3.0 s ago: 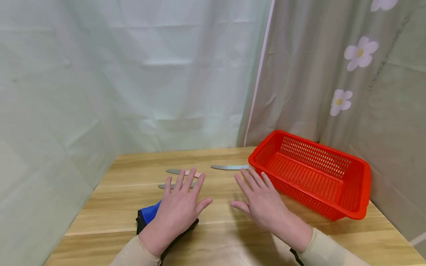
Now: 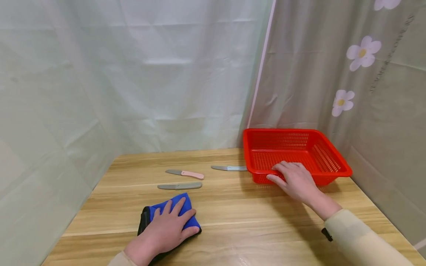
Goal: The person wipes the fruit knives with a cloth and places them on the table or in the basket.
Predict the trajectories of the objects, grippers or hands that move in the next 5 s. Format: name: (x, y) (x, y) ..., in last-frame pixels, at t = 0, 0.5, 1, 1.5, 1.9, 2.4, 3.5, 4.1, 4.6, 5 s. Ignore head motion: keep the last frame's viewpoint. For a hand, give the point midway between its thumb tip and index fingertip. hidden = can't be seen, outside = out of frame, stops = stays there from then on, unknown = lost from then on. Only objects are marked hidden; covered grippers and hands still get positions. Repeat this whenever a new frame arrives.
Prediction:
blue cloth with black edge: (170, 223) (176, 223) (181, 224) (182, 223) (182, 223) (181, 222) (180, 222) (181, 210) (184, 199) (189, 195)
fruit knife with light blue handle: (230, 168) (230, 168) (230, 168) (230, 168) (230, 168) (230, 168) (228, 168) (228, 171) (228, 175) (228, 177)
left hand: (190, 220) (198, 225) (202, 216) (195, 210) (197, 212) (194, 211) (192, 210) (193, 196) (194, 182) (201, 181)
right hand: (264, 176) (266, 175) (267, 173) (248, 170) (226, 181) (215, 182) (226, 172) (229, 176) (228, 183) (226, 181)

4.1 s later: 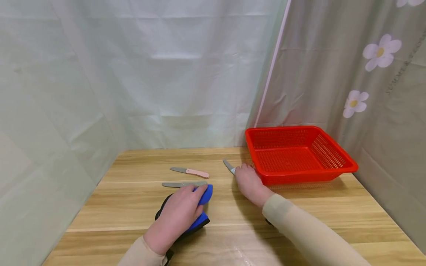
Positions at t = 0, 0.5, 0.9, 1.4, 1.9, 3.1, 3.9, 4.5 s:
blue cloth with black edge: (186, 211) (191, 200) (195, 197) (198, 196) (203, 200) (195, 198) (190, 192) (206, 203)
fruit knife with light blue handle: (234, 171) (234, 176) (234, 178) (238, 182) (236, 185) stops
left hand: (198, 196) (200, 182) (207, 182) (210, 183) (216, 187) (208, 184) (202, 178) (221, 191)
right hand: (234, 176) (234, 183) (232, 182) (234, 186) (233, 189) stops

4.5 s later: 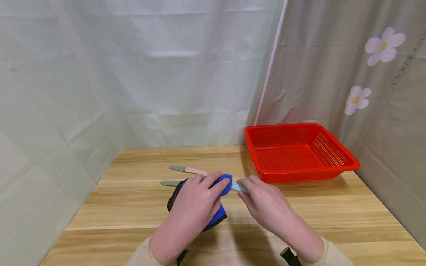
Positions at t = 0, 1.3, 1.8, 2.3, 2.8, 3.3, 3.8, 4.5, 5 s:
blue cloth with black edge: (203, 202) (184, 192) (186, 192) (188, 194) (196, 198) (205, 206) (203, 205) (191, 197) (188, 193)
left hand: (219, 190) (196, 175) (197, 176) (201, 177) (210, 183) (221, 194) (219, 192) (205, 182) (201, 177)

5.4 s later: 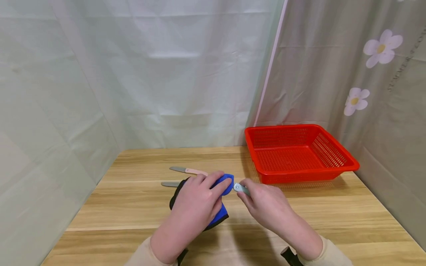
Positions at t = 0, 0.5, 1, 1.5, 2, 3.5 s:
blue cloth with black edge: (204, 202) (204, 203) (197, 198) (190, 194) (187, 193) (195, 208)
fruit knife with light blue handle: (238, 188) (238, 188) (239, 187) (239, 186) (243, 182) (272, 150)
left hand: (219, 190) (220, 191) (210, 184) (204, 179) (198, 177) (208, 193)
right hand: (232, 192) (231, 192) (233, 192) (233, 192) (238, 188) (270, 158)

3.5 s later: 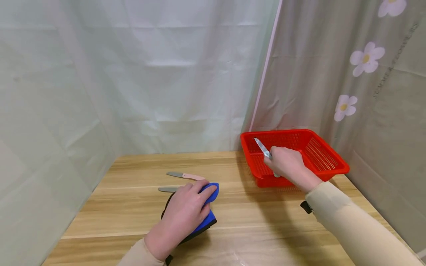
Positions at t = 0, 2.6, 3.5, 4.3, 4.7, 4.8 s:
blue cloth with black edge: (194, 212) (191, 219) (179, 219) (166, 220) (161, 221) (161, 222)
fruit knife with light blue handle: (268, 154) (261, 166) hidden (262, 167) stops
left hand: (206, 196) (204, 202) (192, 201) (177, 200) (173, 202) (173, 202)
right hand: (265, 161) (257, 174) (247, 155) (215, 171) (207, 176) (205, 176)

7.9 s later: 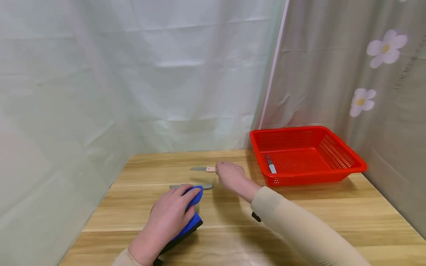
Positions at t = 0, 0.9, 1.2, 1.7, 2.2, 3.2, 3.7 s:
blue cloth with black edge: (180, 217) (194, 207) (198, 203) (208, 200) (211, 200) (202, 197) (196, 195)
fruit knife with pink handle: (209, 169) (231, 182) (236, 181) (237, 183) (238, 181) (240, 179) (242, 177)
left hand: (190, 198) (202, 187) (208, 183) (218, 182) (221, 185) (212, 180) (206, 175)
right hand: (212, 175) (232, 190) (237, 190) (237, 190) (238, 188) (240, 187) (243, 185)

